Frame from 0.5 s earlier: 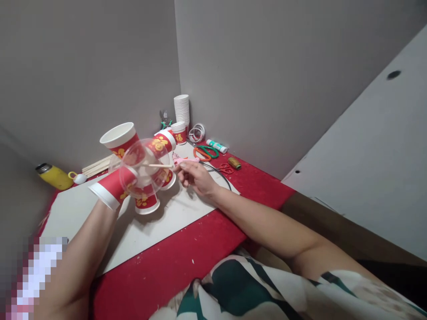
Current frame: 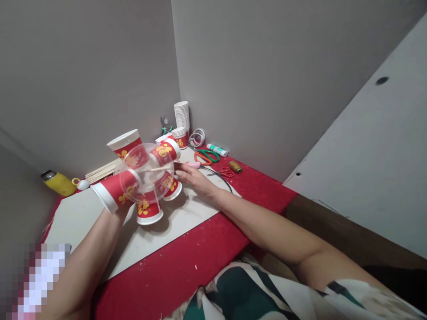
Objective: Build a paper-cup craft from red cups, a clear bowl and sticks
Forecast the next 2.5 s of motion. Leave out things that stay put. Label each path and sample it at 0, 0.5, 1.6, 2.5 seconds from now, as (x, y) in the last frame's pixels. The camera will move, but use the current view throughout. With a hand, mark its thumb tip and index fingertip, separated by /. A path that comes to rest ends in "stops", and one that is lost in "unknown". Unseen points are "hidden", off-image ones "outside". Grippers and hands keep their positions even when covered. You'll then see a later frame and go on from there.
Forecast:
red paper-cup wheel with clear bowl: (144, 175) (163, 168) (164, 167) (176, 153)
wooden stick: (163, 167) (181, 156) (181, 153) (207, 138)
right hand: (174, 173)/(170, 167) (182, 167)/(177, 166) (180, 169)/(176, 169) (192, 159)/(182, 155)

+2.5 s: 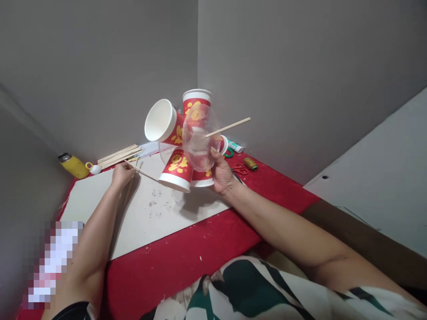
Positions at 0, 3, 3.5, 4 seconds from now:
red paper-cup wheel with clear bowl: (190, 142) (155, 150) (156, 150) (158, 137)
wooden stick: (225, 128) (178, 146) (187, 145) (186, 129)
right hand: (207, 150)/(196, 145) (168, 167)/(165, 169) (168, 167)/(164, 166) (172, 153)/(165, 158)

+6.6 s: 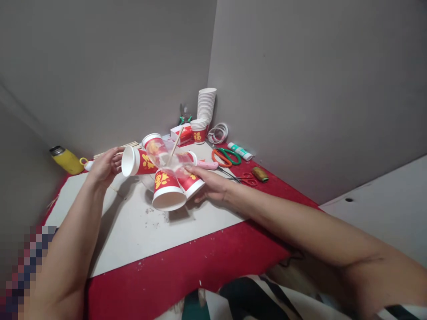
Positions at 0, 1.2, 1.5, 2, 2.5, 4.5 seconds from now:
red paper-cup wheel with clear bowl: (165, 169) (163, 155) (165, 157) (169, 159) (169, 157) hidden
wooden stick: (176, 145) (169, 149) (172, 150) (183, 154) (199, 138) (210, 133)
left hand: (118, 147)/(123, 149) (147, 165)/(150, 164) (149, 167)/(152, 165) (156, 166)/(158, 162) (155, 164)/(158, 163) unknown
right hand: (182, 168)/(178, 178) (184, 181)/(182, 183) (194, 158)/(190, 149) (180, 154)/(180, 159) (205, 122)/(198, 127) (201, 137)/(192, 138)

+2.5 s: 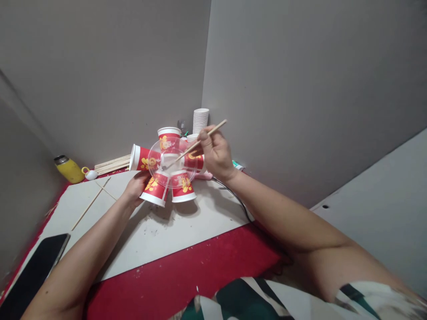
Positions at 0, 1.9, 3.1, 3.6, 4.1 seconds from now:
red paper-cup wheel with clear bowl: (168, 164) hidden (168, 174) (178, 189) (169, 194)
wooden stick: (195, 145) (205, 143) (231, 177) (214, 170) (215, 193)
right hand: (200, 131)/(194, 136) (197, 147)/(190, 148) (219, 157)/(216, 162) (196, 171)/(194, 170) (186, 180)/(190, 179)

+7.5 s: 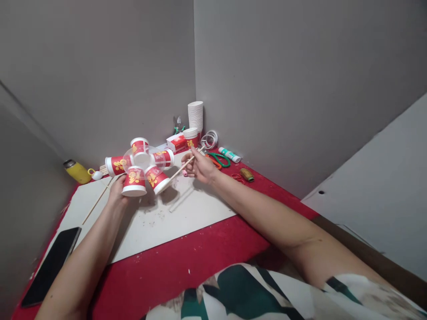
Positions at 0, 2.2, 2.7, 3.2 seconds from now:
red paper-cup wheel with clear bowl: (141, 164) hidden hidden (127, 163)
wooden stick: (181, 168) (172, 185) (176, 191) hidden
right hand: (191, 143)/(184, 159) (174, 187)/(164, 185) (177, 189)/(169, 190) unknown

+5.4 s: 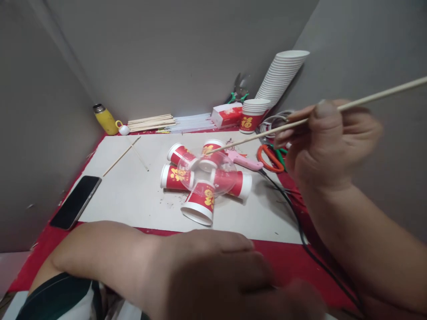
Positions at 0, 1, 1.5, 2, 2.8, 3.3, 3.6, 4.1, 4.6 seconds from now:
red paper-cup wheel with clear bowl: (205, 176) (204, 176) (196, 184) (166, 182) (166, 178) (159, 169) (161, 170) (167, 177) (170, 180)
wooden stick: (314, 118) (234, 138) (245, 136) (221, 158) (199, 174) (203, 179) (204, 165) (237, 138) (243, 144)
pink hot glue gun: (242, 160) (242, 160) (242, 160) (242, 160) (232, 153) (242, 152) (242, 152) (233, 151) (233, 144)
left hand: outside (168, 164)/(164, 154) (162, 162)/(158, 153) (147, 153)/(144, 147) (144, 155)/(144, 150) (139, 153)/(140, 149) (141, 153)/(140, 149) (146, 155)/(146, 150) (147, 156)/(145, 151)
right hand: (322, 101)/(292, 122) (230, 138)/(221, 132) (238, 134)/(227, 126) (224, 161)/(211, 156) (237, 156)/(239, 156) (206, 167)/(211, 170) (207, 171)/(209, 173) (235, 152)/(235, 151) (214, 163)/(213, 166)

